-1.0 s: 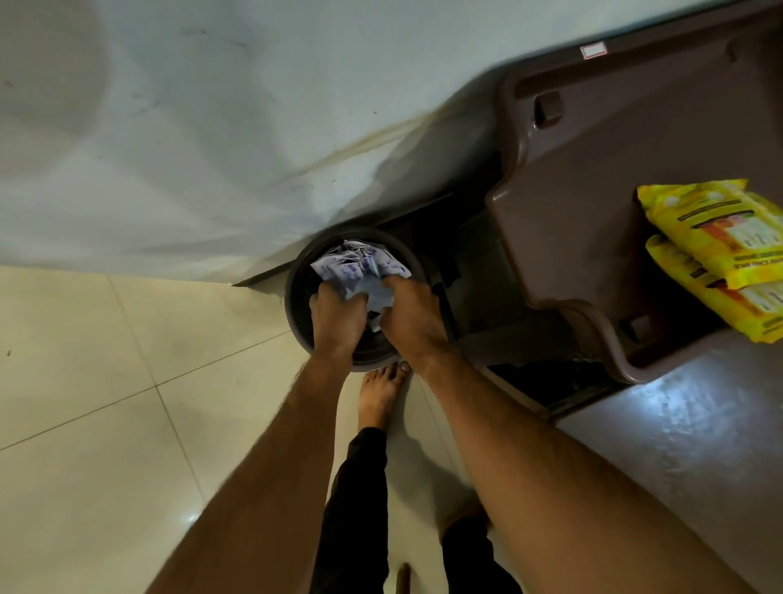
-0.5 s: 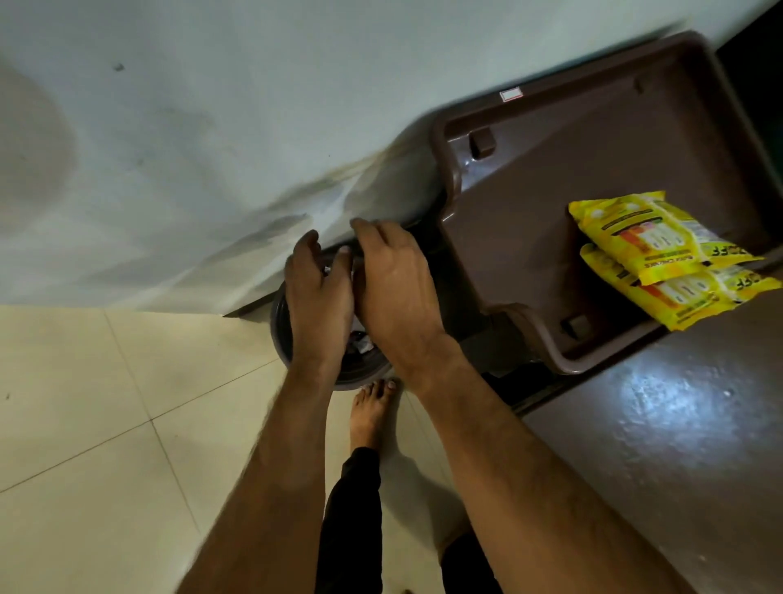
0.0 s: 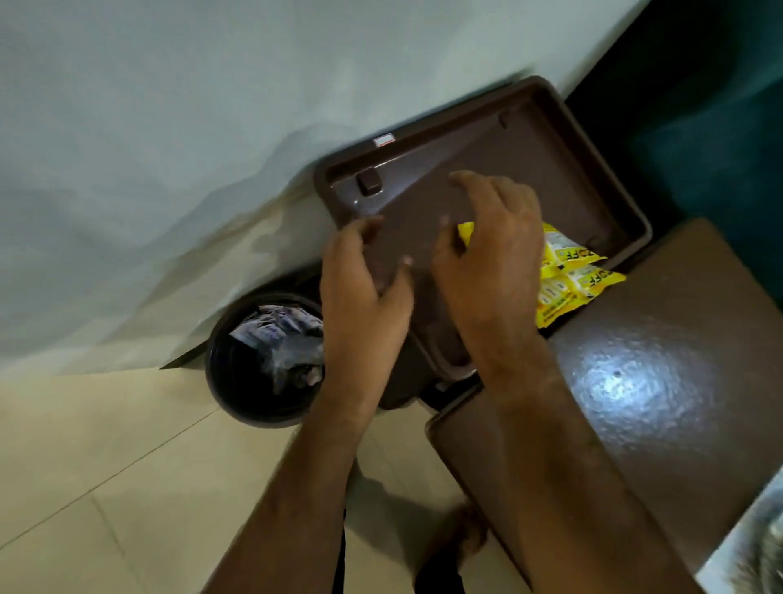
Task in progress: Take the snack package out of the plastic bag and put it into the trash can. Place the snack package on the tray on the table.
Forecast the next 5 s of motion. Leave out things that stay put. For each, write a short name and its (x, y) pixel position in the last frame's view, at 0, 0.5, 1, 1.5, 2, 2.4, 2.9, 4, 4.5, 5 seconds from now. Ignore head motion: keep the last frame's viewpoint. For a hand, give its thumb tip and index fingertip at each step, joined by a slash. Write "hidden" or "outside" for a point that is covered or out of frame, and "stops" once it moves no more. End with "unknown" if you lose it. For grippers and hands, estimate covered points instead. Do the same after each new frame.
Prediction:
yellow Zoff soya chunks packet: (553, 250) (508, 248) (495, 195) (426, 201) (451, 218) (539, 254) (632, 346) (715, 454) (708, 480) (691, 475)
yellow Zoff soya chunks packet: (563, 291) (522, 305) (510, 235) (489, 221) (518, 244) (660, 300) (764, 433) outside outside outside
left hand: (405, 257)/(383, 219) (507, 308)/(538, 233) (499, 203)/(506, 177) (478, 174)/(485, 181) (527, 205)/(524, 202) (619, 223)/(617, 237) outside/(777, 364) outside outside outside
right hand: (461, 231)/(464, 184) (573, 246)/(585, 246) (613, 186)/(623, 183) (531, 212)/(536, 203) (558, 213)/(577, 225) (753, 296)/(733, 296) outside outside outside outside

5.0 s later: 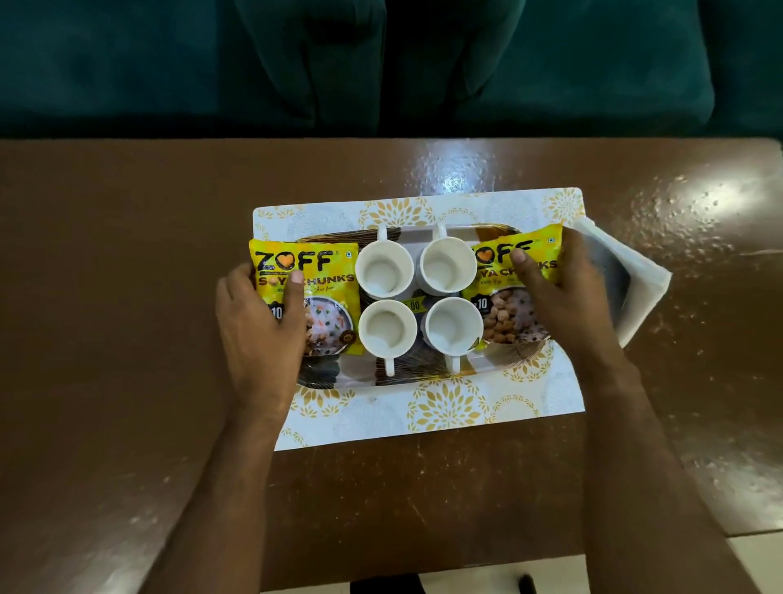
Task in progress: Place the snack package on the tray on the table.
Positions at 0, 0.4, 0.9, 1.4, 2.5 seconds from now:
yellow Zoff soya chunks packet: (513, 285) (504, 287) (495, 283) (496, 281) (509, 284)
left hand: (295, 272)/(267, 274) (302, 285)/(254, 266) (328, 288)/(288, 241) (331, 286)/(294, 239) (293, 320)/(266, 307)
right hand: (511, 250)/(533, 238) (508, 263)/(537, 237) (484, 264)/(506, 226) (481, 260)/(497, 222) (533, 282)/(556, 266)

